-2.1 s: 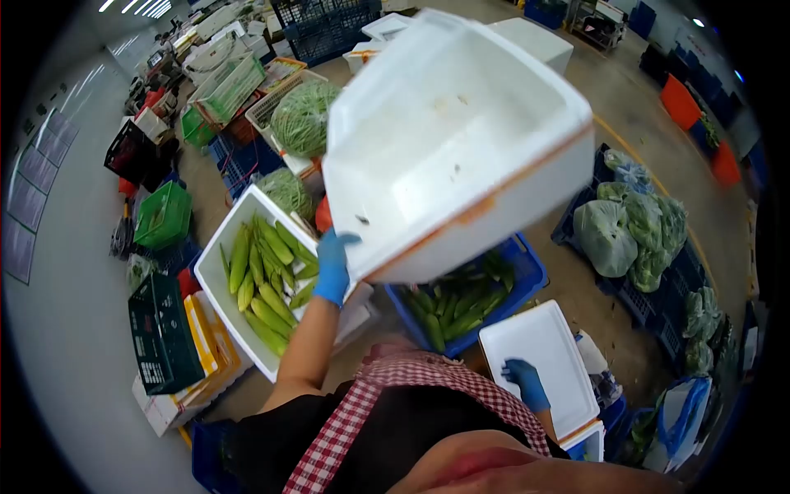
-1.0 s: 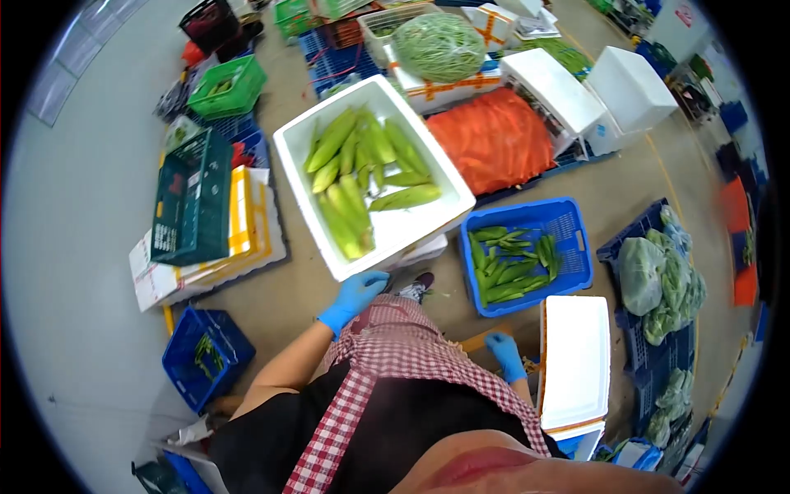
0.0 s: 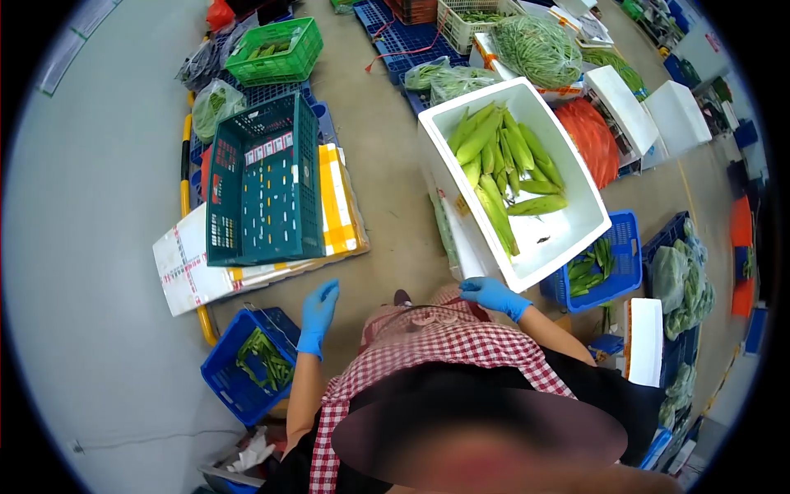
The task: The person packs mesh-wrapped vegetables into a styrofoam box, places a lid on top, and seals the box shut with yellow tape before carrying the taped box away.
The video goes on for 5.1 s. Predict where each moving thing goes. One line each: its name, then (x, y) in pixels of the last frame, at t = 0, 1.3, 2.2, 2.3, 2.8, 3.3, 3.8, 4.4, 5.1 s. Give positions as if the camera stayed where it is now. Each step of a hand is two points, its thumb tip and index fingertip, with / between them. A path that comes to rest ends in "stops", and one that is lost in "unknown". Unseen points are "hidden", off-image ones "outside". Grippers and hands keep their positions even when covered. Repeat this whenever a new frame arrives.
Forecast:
small plastic bag of green vegetables: (427, 74) (427, 74) (427, 74) (427, 74) (428, 77) (454, 42) (493, 103) (488, 127) (488, 127)
left hand: (336, 291)/(335, 283) (324, 16)/(328, 18) (406, 5)/(401, 3) (416, 17)/(413, 12) (416, 22)/(419, 15) (423, 17)/(424, 14) (416, 6)/(413, 6) outside/(439, 0) (513, 16)/(506, 25)
right hand: (463, 296)/(462, 287) (418, 48)/(415, 54) (444, 37)/(443, 42) (445, 48)/(450, 55) (438, 61)/(437, 65) (464, 17)/(462, 22) (513, 65)/(517, 73) (534, 49)/(542, 57) (566, 52)/(563, 53)

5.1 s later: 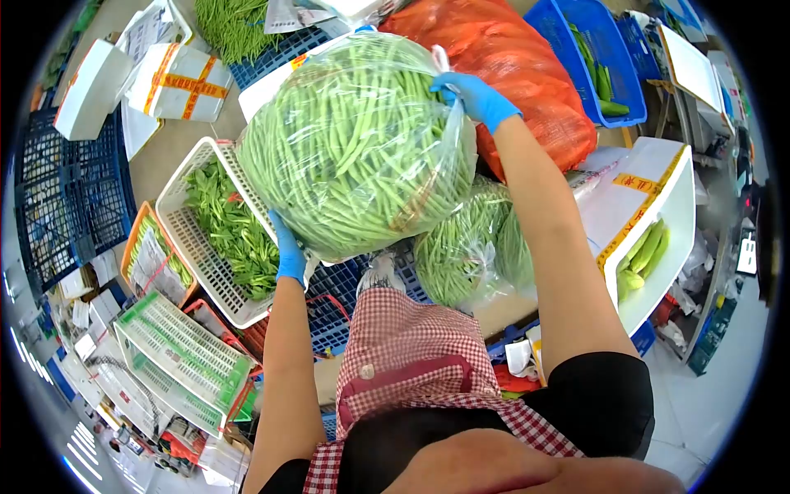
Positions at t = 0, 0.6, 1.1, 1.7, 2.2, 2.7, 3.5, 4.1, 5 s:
large plastic bag of long green beans: (358, 146) (405, 180) (412, 182) (430, 181) (420, 169) (412, 173) (428, 185) (428, 185) (420, 178)
zucchini in blue foam mesh: hidden (364, 62) (364, 62) (364, 62) (364, 62) (360, 64) (283, 90) (289, 112) (324, 322)
zucchini in blue foam mesh: hidden (396, 28) (396, 28) (396, 28) (396, 28) (396, 28) (396, 28) (396, 38) (346, 291)
left hand: (270, 211)/(285, 209) (299, 219)/(314, 207) (309, 214)/(325, 202) (387, 115)/(359, 91) (381, 114)/(349, 91) (380, 115)/(346, 90) (291, 84)/(303, 68) (330, 105)/(318, 103) (312, 327)/(326, 294)
right hand: (438, 80)/(435, 88) (522, 235)/(523, 247) (522, 259)/(520, 264) (534, 236)/(531, 236) (400, 59)/(390, 33) (391, 70)/(390, 62) (348, 58)/(339, 62) (381, 45)/(390, 29) (483, 97)/(494, 85)

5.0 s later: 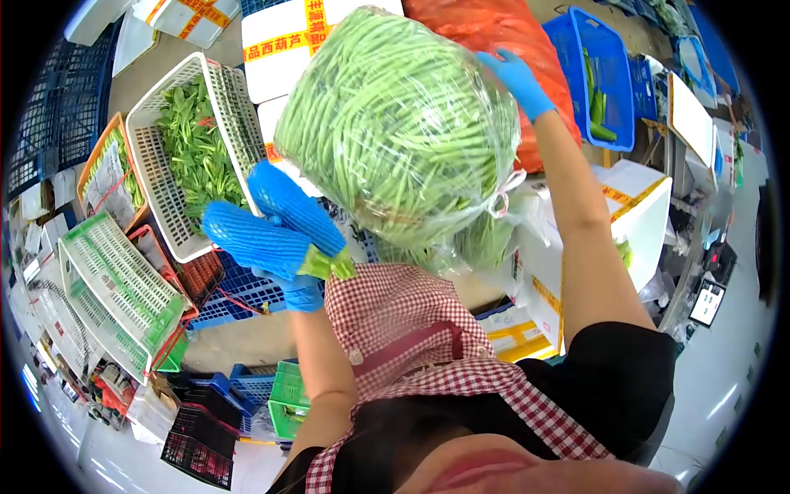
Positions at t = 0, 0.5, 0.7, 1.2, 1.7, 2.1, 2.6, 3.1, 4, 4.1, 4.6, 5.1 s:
large plastic bag of long green beans: (397, 130) (398, 126) (397, 127) (381, 172) (391, 273) (371, 317) (322, 343) (318, 291) (364, 277) stops
zucchini in blue foam mesh: (269, 243) (304, 286) (290, 332) (226, 385) (236, 407) (252, 420) (252, 424) (284, 434) (451, 398) (501, 386) (611, 346) (667, 302)
zucchini in blue foam mesh: (300, 212) (333, 266) (317, 312) (243, 367) (248, 388) (263, 404) (261, 409) (295, 419) (454, 381) (496, 373) (595, 334) (654, 300)
left hand: (256, 244)/(278, 211) (296, 302)/(309, 271) (282, 351)/(291, 316) (221, 401)/(227, 371) (233, 423)/(234, 397) (252, 434)/(252, 411) (251, 434)/(253, 416) (282, 444)/(288, 426) (451, 420)/(461, 394) (503, 403)/(506, 383) (616, 359)/(610, 343) (668, 310)/(665, 302)
right hand: (483, 54)/(494, 52) (487, 183)/(487, 184) (512, 189)/(506, 201) (440, 271)/(441, 301) (441, 370)/(442, 392) (401, 393)/(403, 409) (350, 403)/(355, 415) (330, 326)/(333, 327) (483, 387)/(481, 388) (504, 380)/(500, 377) (575, 377)/(572, 371) (607, 350)/(603, 349)

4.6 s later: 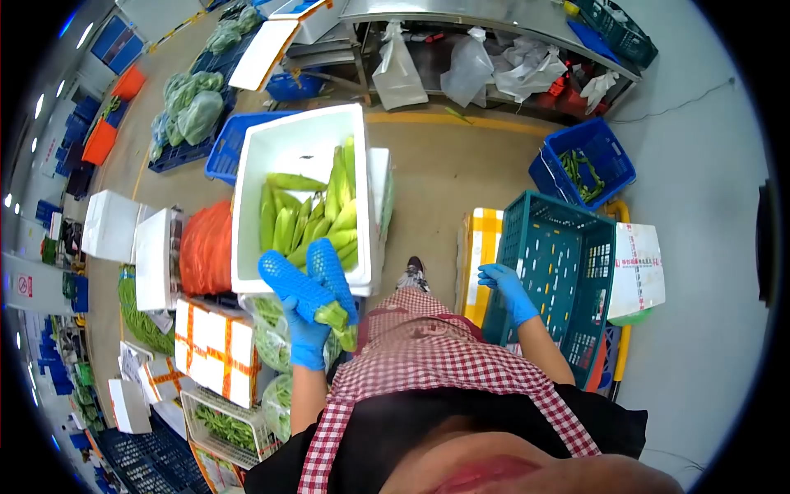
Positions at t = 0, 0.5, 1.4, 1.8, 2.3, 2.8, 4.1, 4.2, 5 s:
zucchini in blue foam mesh: (300, 289) (354, 97) outside (304, 10) (309, 3) (309, 3) hidden hidden hidden
zucchini in blue foam mesh: (330, 282) (378, 111) (311, 4) (293, 27) (300, 14) (300, 14) hidden hidden hidden
curved knife with wooden handle: hidden hidden outside outside outside outside (374, 14) (373, 18) (349, 172)
left hand: (290, 298)/(315, 277) (355, 96)/(365, 94) outside (318, 1)/(305, 9) (310, 0)/(310, 1) (369, 1)/(368, 2) (506, 113)/(501, 118) (502, 116)/(496, 121) (463, 337)/(458, 336)
right hand: (488, 268)/(481, 268) (501, 171)/(499, 177) (479, 65)/(479, 69) (437, 24)/(439, 29) (438, 31)/(441, 37) outside (374, 7)/(366, 17) (372, 15)/(364, 24) (345, 178)/(346, 184)

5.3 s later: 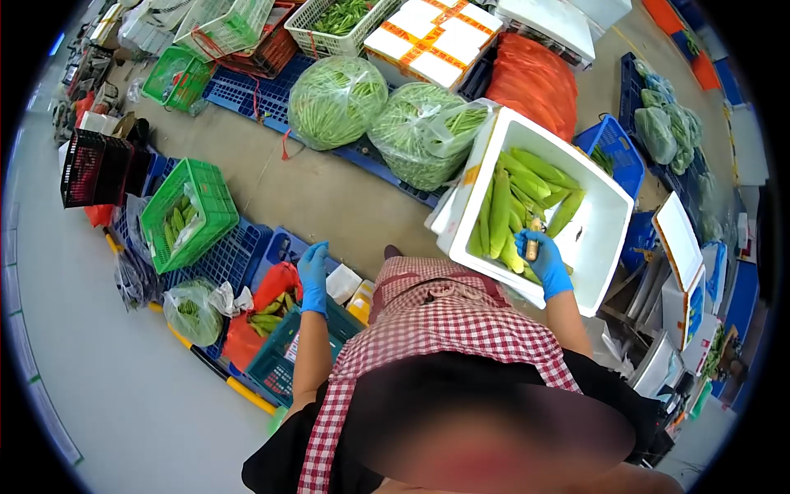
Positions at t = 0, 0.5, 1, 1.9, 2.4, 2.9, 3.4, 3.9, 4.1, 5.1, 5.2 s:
curved knife with wooden handle: (535, 240) (453, 146) (414, 127) (402, 86) (415, 116) (392, 79) (465, 68) (489, 52) (483, 51) (478, 44) (486, 31)
white styrofoam lid with yellow tape: (423, 46) (423, 46) (423, 46) (423, 46) (423, 46) (423, 46) (421, 53) (419, 69) (419, 69) (430, 38) (448, 27)
left hand: (323, 248)/(325, 243) (280, 228)/(283, 228) (234, 195)/(237, 198) (226, 108)/(229, 112) (262, 35)/(263, 38) (344, 9)/(346, 12) (384, 27)/(381, 23) (410, 12)/(403, 11) (409, 13)/(404, 14) outside outside
right hand: (531, 233)/(524, 232) (449, 143)/(442, 145) (403, 122)/(401, 123) (399, 80)/(398, 82) (410, 108)/(409, 112) (388, 68)/(390, 74) (451, 64)/(457, 68) (476, 48)/(481, 54) (475, 45)/(477, 47) (467, 34)/(475, 36) (470, 22)/(479, 26)

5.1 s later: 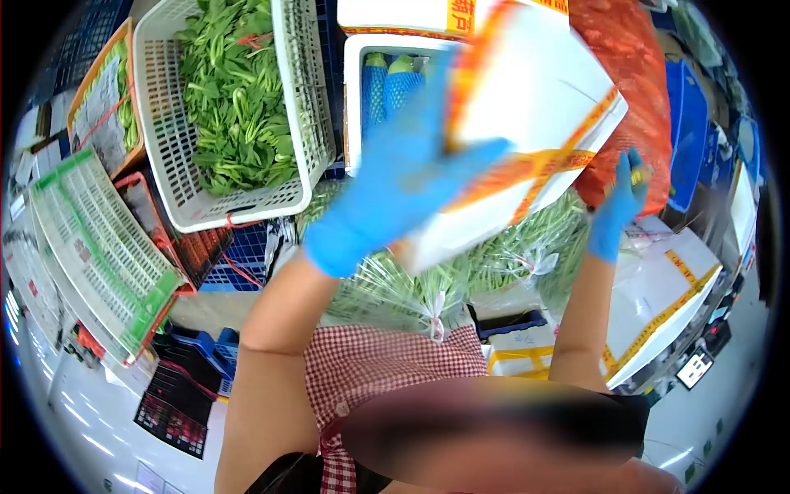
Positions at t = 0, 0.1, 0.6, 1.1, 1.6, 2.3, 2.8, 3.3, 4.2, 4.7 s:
curved knife with wooden handle: (638, 177) (682, 216) (672, 167) (686, 195) (690, 208) (684, 223) (681, 222) (626, 149) (525, 409) (553, 392)
white styrofoam lid with yellow tape: (518, 142) (602, 182) (592, 247) (587, 252) (590, 256) (592, 258) (581, 262) (554, 247) (512, 192) (512, 192)
bunch of zucchini in blue foam mesh: hidden (403, 116) (419, 108) (427, 111) (443, 123) (436, 117) (441, 132) (354, 157) (422, 472) (551, 449)
left hand: (501, 152)/(449, 61) (617, 258)/(619, 113) (453, 129)/(412, 100) (463, 111)/(430, 87) (476, 121)/(460, 106) (456, 113)/(436, 78) (461, 135)/(451, 94) (302, 164)/(304, 116) outside/(435, 464) (573, 462)/(580, 443)
right hand: (624, 157)/(632, 150) (664, 196)/(669, 182) (651, 181)/(632, 159) (657, 212)/(646, 181) (663, 222)/(653, 184) (667, 227)/(658, 193) (655, 231)/(650, 193) (598, 146)/(594, 127) (517, 417)/(517, 413) (542, 403)/(540, 398)

